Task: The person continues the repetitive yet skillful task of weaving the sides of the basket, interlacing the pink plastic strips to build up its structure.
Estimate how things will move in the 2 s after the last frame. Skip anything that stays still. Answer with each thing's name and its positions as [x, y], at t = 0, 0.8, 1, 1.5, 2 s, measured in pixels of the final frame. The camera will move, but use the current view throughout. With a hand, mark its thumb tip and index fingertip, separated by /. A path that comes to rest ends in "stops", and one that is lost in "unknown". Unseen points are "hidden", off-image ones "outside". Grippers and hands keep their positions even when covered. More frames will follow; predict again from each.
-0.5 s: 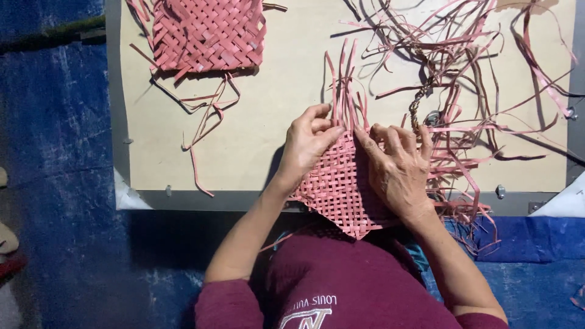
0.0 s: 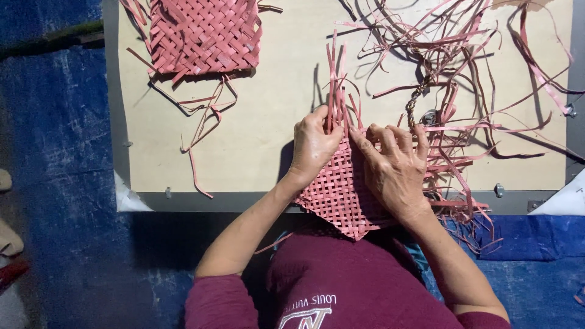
partly woven pink basket with loose strips: [348, 183] [350, 185] [353, 187] [355, 189] [358, 189]
left hand: [341, 130]/[339, 127] [333, 135]/[330, 134] [332, 138]/[331, 143] [338, 149]/[338, 142] [337, 145]/[334, 126]
right hand: [372, 154]/[354, 132] [370, 150]/[356, 142] [353, 148]/[355, 137] [362, 136]/[362, 138] [360, 139]/[360, 136]

